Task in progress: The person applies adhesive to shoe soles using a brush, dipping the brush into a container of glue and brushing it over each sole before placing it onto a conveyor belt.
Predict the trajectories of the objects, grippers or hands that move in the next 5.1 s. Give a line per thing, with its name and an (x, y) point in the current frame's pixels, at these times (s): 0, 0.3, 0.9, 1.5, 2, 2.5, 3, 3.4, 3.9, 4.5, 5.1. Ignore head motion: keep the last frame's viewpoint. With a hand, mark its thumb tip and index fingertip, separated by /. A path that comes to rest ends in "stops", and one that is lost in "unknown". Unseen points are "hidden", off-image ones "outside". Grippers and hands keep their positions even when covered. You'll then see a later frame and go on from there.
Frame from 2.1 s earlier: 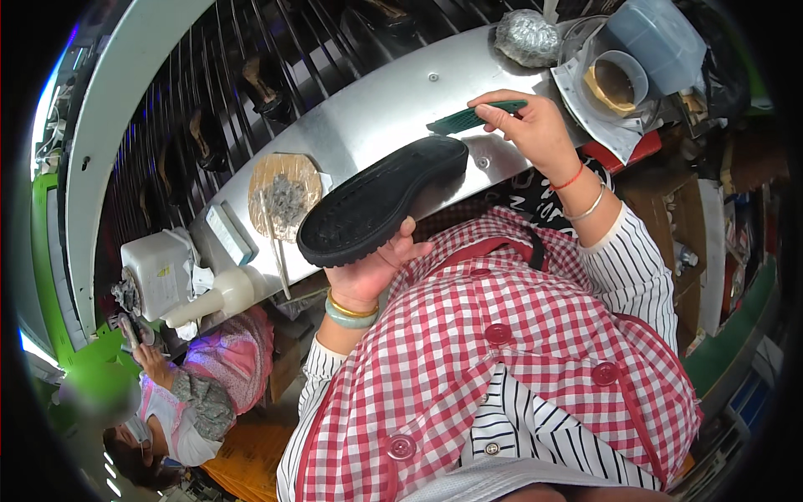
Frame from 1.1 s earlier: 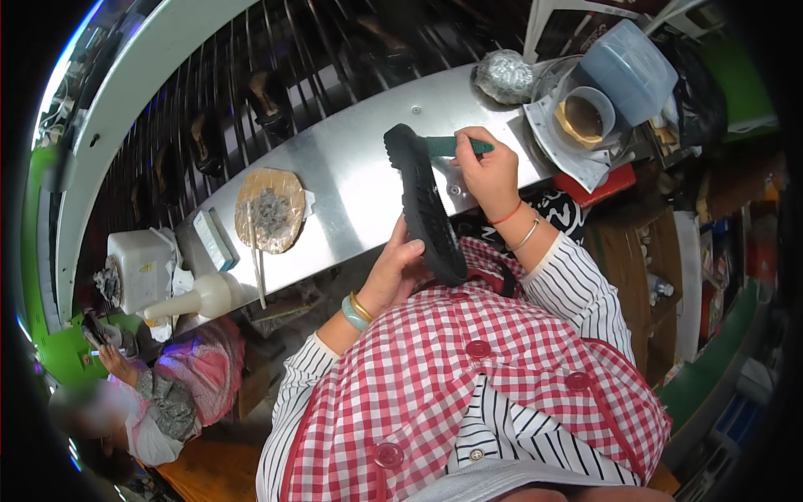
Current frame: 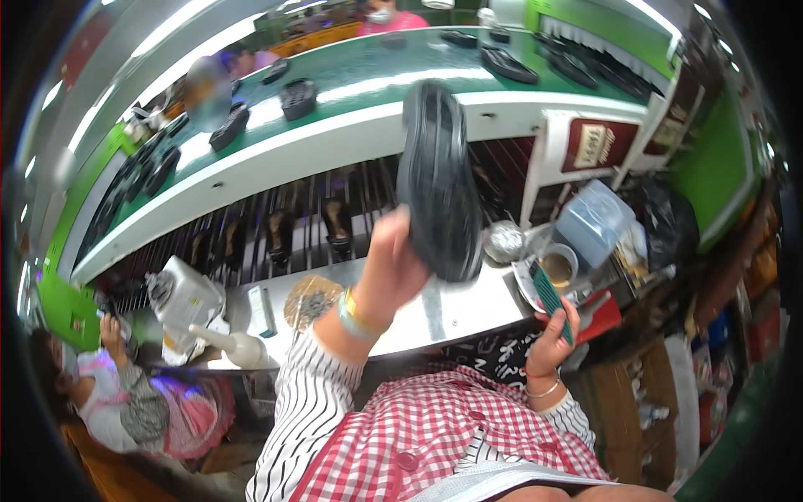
green glue brush: (551, 301) (526, 292) (416, 286) (443, 257) (459, 270) (460, 276) (455, 273) stops
black rubber shoe sole: (439, 182) (424, 66) stops
left hand: (411, 213)/(448, 180) (433, 153)/(449, 150) (425, 340)/(428, 326) (433, 342)/(436, 331) (429, 346)/(435, 334) (424, 343)/(429, 334) (421, 337)/(425, 327) (420, 330)/(425, 323) unknown
right hand: (560, 311)/(562, 297) (531, 303)/(534, 284) (423, 302)/(419, 282) (436, 277)/(425, 266) (453, 288)/(443, 276) (455, 298)/(442, 282) (448, 294)/(437, 280) (448, 291)/(435, 278) stops

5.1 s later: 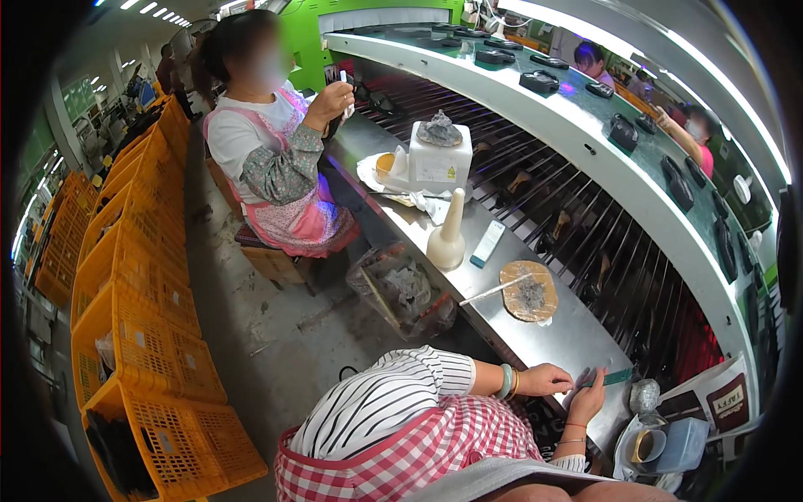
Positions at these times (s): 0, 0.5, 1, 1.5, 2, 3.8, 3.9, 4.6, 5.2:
green glue brush: (610, 379) (610, 382) (610, 381) (610, 379) (612, 378) (606, 400) (605, 400) (616, 405) (639, 411)
black rubber shoe sole: (676, 183) (676, 183) (676, 183) (676, 183) (676, 183) (698, 296) (683, 313) (581, 370) (597, 379)
left hand: (568, 388)/(571, 388) (646, 325)/(660, 335) (674, 437)/(665, 475) (586, 376)/(590, 373) (567, 369)/(572, 367) (655, 329)/(677, 282) (638, 345)/(663, 299) (567, 349)/(574, 365) (593, 366)/(601, 378)
right hand: (594, 386)/(600, 370) (592, 386)/(598, 372) (588, 389)/(597, 371) (590, 386)/(598, 370) (590, 387)/(599, 369) (590, 404)/(599, 386) (591, 405)/(600, 387) (596, 413)/(607, 393) (618, 420)/(632, 396)

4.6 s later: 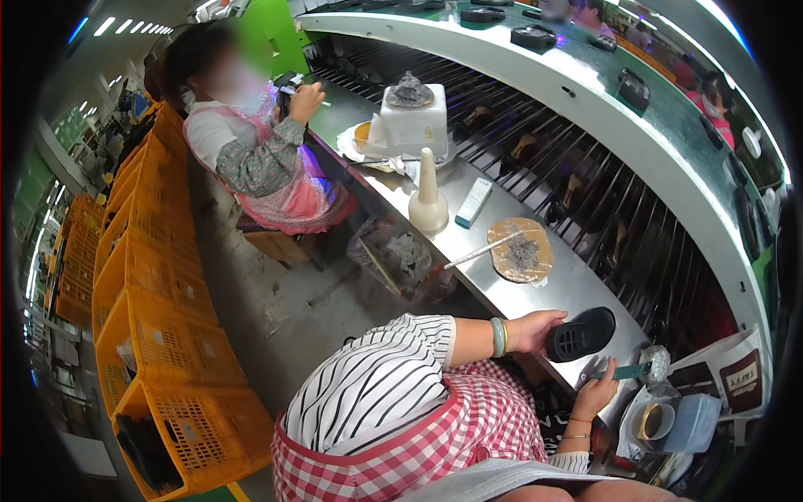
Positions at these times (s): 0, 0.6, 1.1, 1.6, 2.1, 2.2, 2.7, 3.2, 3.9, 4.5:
green glue brush: (622, 373) (646, 381) (665, 385) (658, 434) (654, 436) (650, 437) (638, 395) (610, 393) (608, 389) (614, 395)
black rubber shoe sole: (581, 335) (594, 345) (591, 342) (606, 361) (595, 358) (592, 357) (595, 370) (601, 354) (588, 382) (572, 393)
left hand: (566, 312)/(575, 329) (593, 331)/(603, 344) (590, 331)/(598, 351) (613, 344)/(621, 359) (601, 337)/(610, 356) (598, 335)/(607, 355) (594, 334)/(606, 363) (596, 321)/(613, 347) (606, 330)/(600, 373) (613, 332)/(593, 381)
right hand: (602, 381)/(613, 360) (624, 390)/(639, 365) (657, 398)/(670, 380) (666, 435)/(666, 431) (662, 441)/(660, 435) (659, 443)/(655, 436) (650, 401)/(646, 390) (618, 397)/(616, 389) (624, 384)/(614, 380) (624, 388)/(615, 390)

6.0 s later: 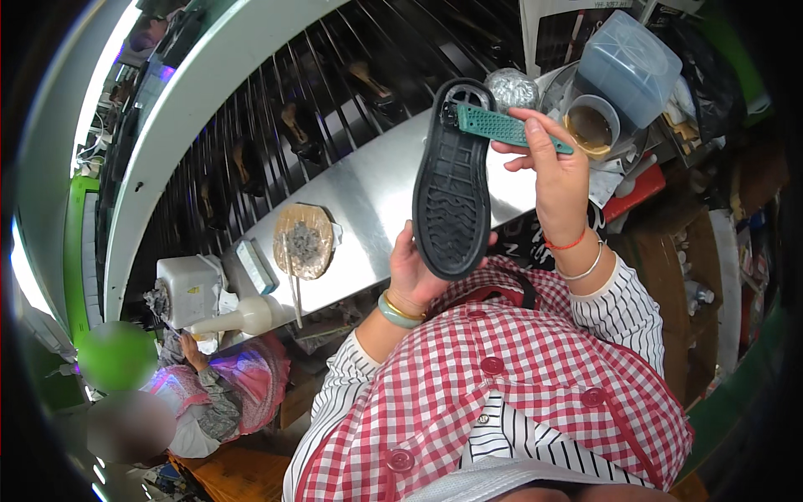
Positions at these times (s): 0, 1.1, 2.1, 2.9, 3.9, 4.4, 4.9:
green glue brush: (507, 129) (438, 250) (434, 200) (460, 177) (492, 195) (400, 212) (417, 195)
black rubber shoe sole: (454, 178) (443, 196) (404, 220) (384, 192) (364, 218) (413, 246) (406, 247)
left hand: (401, 215)/(462, 198) (377, 212)/(429, 202) (354, 187)/(389, 209) (374, 237)/(393, 193) (438, 256)/(397, 199) (369, 247)/(419, 230) (357, 256)/(412, 236)
right hand: (536, 121)/(511, 112) (454, 236)/(436, 234) (433, 191)/(430, 196) (463, 177)/(450, 171) (504, 172)/(493, 175) (413, 201)/(400, 200) (426, 190)/(418, 187)

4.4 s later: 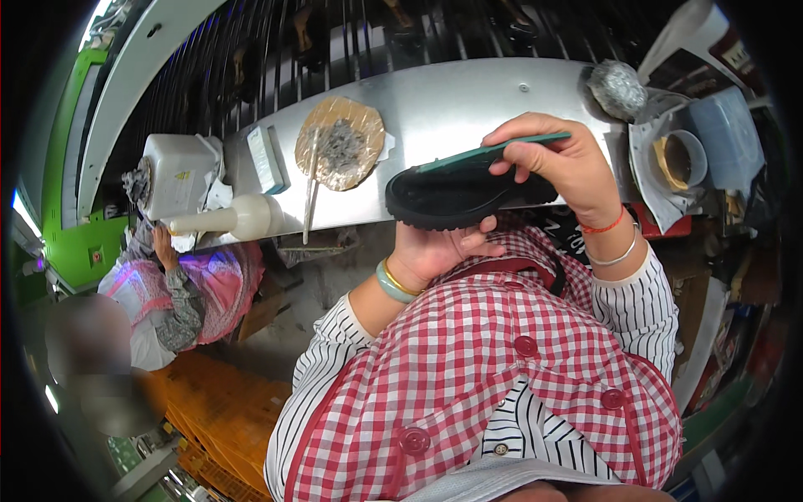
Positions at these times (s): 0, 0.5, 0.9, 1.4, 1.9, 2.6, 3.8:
green glue brush: (487, 151) (500, 140) (550, 130) (572, 129) (554, 140) (544, 179) (653, 202)
black rubber shoe sole: (467, 191) (461, 190) (447, 187) (468, 195) (500, 188) (495, 175) hidden
left hand: (414, 175)/(481, 177) (400, 181)/(472, 180) (391, 185)/(455, 178) (421, 188)/(487, 189) (496, 233)/(499, 191) (497, 214)/(496, 181) unknown
right hand: (508, 146)/(491, 138) (513, 138)/(502, 131) (557, 128)/(544, 121) (577, 125)/(571, 119) (563, 130)/(556, 127) (554, 174)/(552, 171) (672, 231)/(669, 203)

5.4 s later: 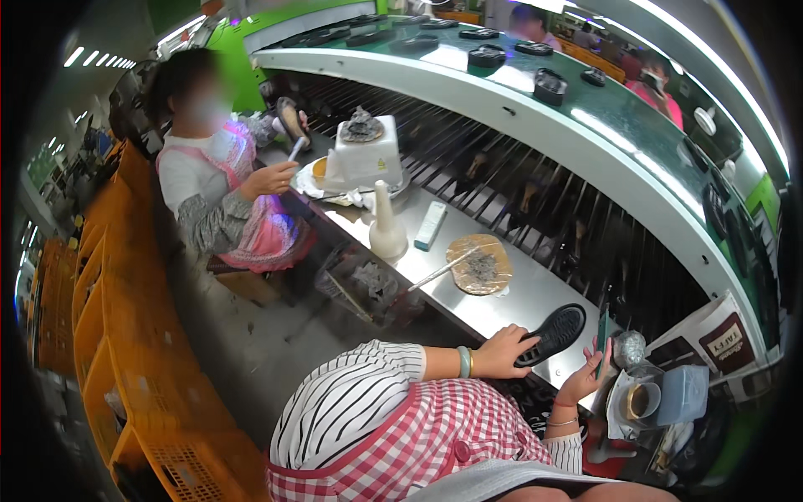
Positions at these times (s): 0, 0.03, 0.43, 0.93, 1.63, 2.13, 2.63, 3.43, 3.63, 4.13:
green glue brush: (602, 333) (599, 332) (577, 334) (582, 336) (580, 335) (580, 339) (586, 352) (580, 371) stops
left hand: (526, 368)/(540, 335) (527, 367)/(540, 334) (496, 227)/(484, 176) (525, 310)/(539, 288) (525, 344)/(535, 335) (522, 335)/(529, 331) (535, 338)/(533, 327) outside outside outside
right hand: (601, 354)/(608, 338) (598, 352)/(605, 336) (567, 337)/(573, 319) (564, 334)/(568, 321) (560, 340)/(563, 325) (560, 342)/(564, 326) (566, 359)/(570, 342) (556, 371)/(561, 359) stops

